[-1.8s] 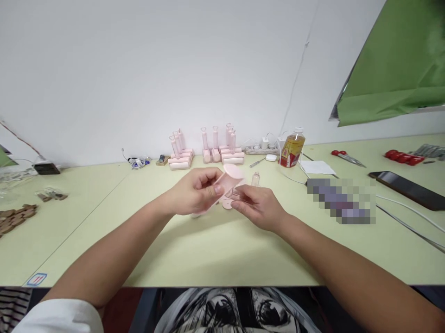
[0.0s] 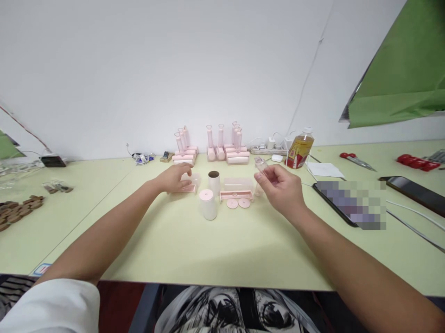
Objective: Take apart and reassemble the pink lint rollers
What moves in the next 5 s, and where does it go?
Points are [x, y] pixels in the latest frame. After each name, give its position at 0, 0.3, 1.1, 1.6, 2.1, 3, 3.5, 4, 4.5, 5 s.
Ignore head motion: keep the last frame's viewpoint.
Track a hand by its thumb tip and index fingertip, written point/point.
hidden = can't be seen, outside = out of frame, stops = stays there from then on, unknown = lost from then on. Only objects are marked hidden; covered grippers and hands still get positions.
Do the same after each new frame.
clear handle tube: [261, 166] [273, 161] [277, 158] [278, 159] [260, 168] [246, 166] [195, 141] [156, 167] [158, 165] [180, 170]
pink handle plug with loop: hidden hidden hidden hidden hidden [253, 182] [249, 182] [212, 168] hidden hidden
white lint roll: [214, 182] [214, 182] [242, 156] [257, 173] stops
left hand: [192, 182]/[191, 177] [213, 181]/[219, 165] [243, 158]/[242, 149] [253, 174]/[258, 158] [250, 175]/[253, 163] [248, 159]/[242, 168] [203, 144]/[199, 144] [164, 161]/[156, 164] [168, 166]/[165, 166] [186, 167]/[182, 155]
right hand: [256, 175]/[264, 181] [267, 168]/[270, 171] [268, 166]/[271, 169] [267, 166]/[269, 168] [251, 181]/[252, 180] [255, 183]/[250, 196] [247, 185]/[249, 194] [216, 167]/[222, 172] [209, 175]/[208, 175] [208, 174]/[208, 173]

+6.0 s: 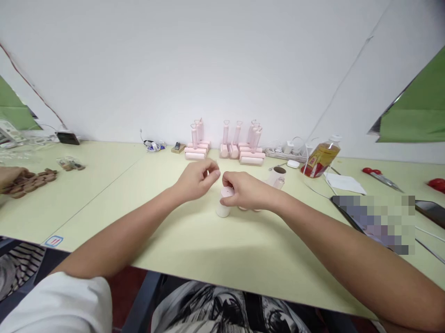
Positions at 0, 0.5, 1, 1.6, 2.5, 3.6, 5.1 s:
white lint roll: [225, 203] [212, 182] [188, 165] [203, 174] [214, 179] stops
pink round end cap: [227, 191] [231, 173] [190, 200] stops
left hand: [219, 173]/[217, 175] [212, 198]/[208, 181] [186, 163]/[171, 154] [192, 165]/[186, 165] [189, 197]/[192, 194] [239, 199]/[240, 204] [252, 222]/[256, 225]
right hand: [225, 200]/[230, 190] [227, 174]/[232, 170] [186, 208]/[192, 203] [209, 179]/[216, 164] [211, 177]/[217, 164] [296, 174]/[295, 171] [287, 174]/[286, 167]

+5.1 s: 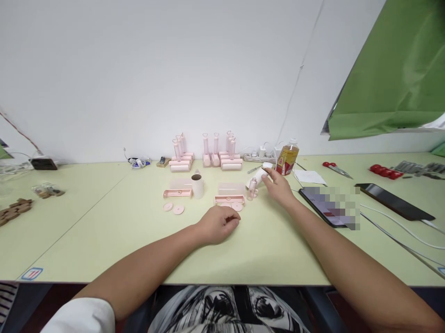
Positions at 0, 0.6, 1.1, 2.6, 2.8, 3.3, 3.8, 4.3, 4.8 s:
white lint roll: [258, 178] [296, 161] [227, 203] [225, 198] [225, 197] [229, 201] [230, 203] [229, 202] [225, 197]
pink round end cap: [237, 206] [237, 206] hidden [237, 212] [237, 206] [242, 194] [243, 195] [241, 196] [235, 191]
left hand: [236, 222]/[240, 225] [234, 216]/[238, 220] [238, 213]/[229, 188] [230, 206]/[227, 195] [230, 204]/[226, 195] [233, 211]/[231, 199] [235, 213]/[233, 201] [235, 212]/[232, 202] [232, 205]/[228, 196]
right hand: [263, 175]/[262, 169] [303, 160]/[314, 157] [241, 193]/[236, 183] [239, 215]/[234, 215] [237, 208]/[237, 210] [243, 192]/[242, 191] [241, 196]/[240, 194] [241, 198]/[240, 194] [256, 187]/[260, 171]

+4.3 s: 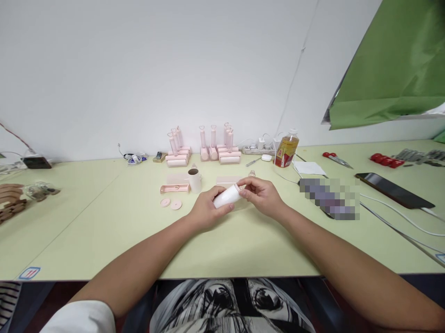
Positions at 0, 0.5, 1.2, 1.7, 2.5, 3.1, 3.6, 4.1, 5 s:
white lint roll: [227, 196] [223, 191] [219, 186] [221, 196] [218, 182] [221, 185] [222, 184] [216, 178] [213, 182]
pink round end cap: [239, 190] [233, 185] [226, 176] [217, 179] hidden hidden hidden hidden hidden
pink round end cap: hidden hidden [226, 204] [232, 195] [244, 180] [239, 184] [240, 182] [231, 174] hidden
left hand: [233, 206]/[230, 195] [230, 199]/[226, 190] [225, 192]/[219, 183] [223, 193]/[214, 179] [208, 177]/[200, 188] [210, 178]/[203, 189] [211, 178]/[205, 189] [207, 175]/[204, 184] [226, 194]/[205, 167]
right hand: [239, 191]/[238, 188] [254, 180]/[258, 164] [227, 210]/[219, 202] [229, 210]/[222, 205] [242, 184]/[243, 180] [240, 188]/[241, 183] [241, 187]/[242, 183] [236, 197]/[237, 177] [243, 193]/[239, 190]

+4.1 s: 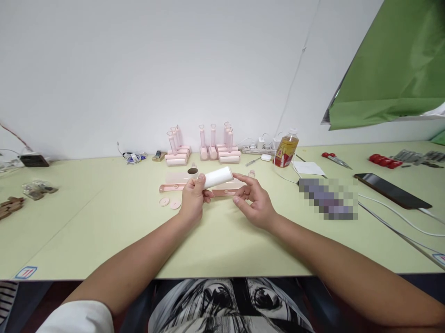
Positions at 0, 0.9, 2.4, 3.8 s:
white lint roll: [216, 178] [212, 182] [225, 203] [224, 203]
pink roller housing: [227, 192] [232, 191] [236, 216] [227, 215]
left hand: [207, 174]/[203, 183] [225, 193]/[204, 166] [232, 200]/[233, 188] [227, 212]/[236, 191]
right hand: [235, 197]/[237, 176] [243, 192]/[239, 190] [234, 188]/[236, 193] [231, 196]/[234, 202]

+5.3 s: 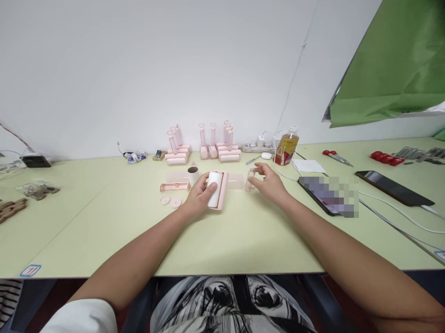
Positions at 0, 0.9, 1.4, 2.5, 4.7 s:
clear handle tube: [250, 180] [237, 190] [234, 194] [239, 200] [235, 186]
right hand: [250, 177]/[252, 166] [235, 196]/[231, 188] [234, 198]/[228, 190] [242, 210]/[243, 175] [257, 170]/[235, 177]

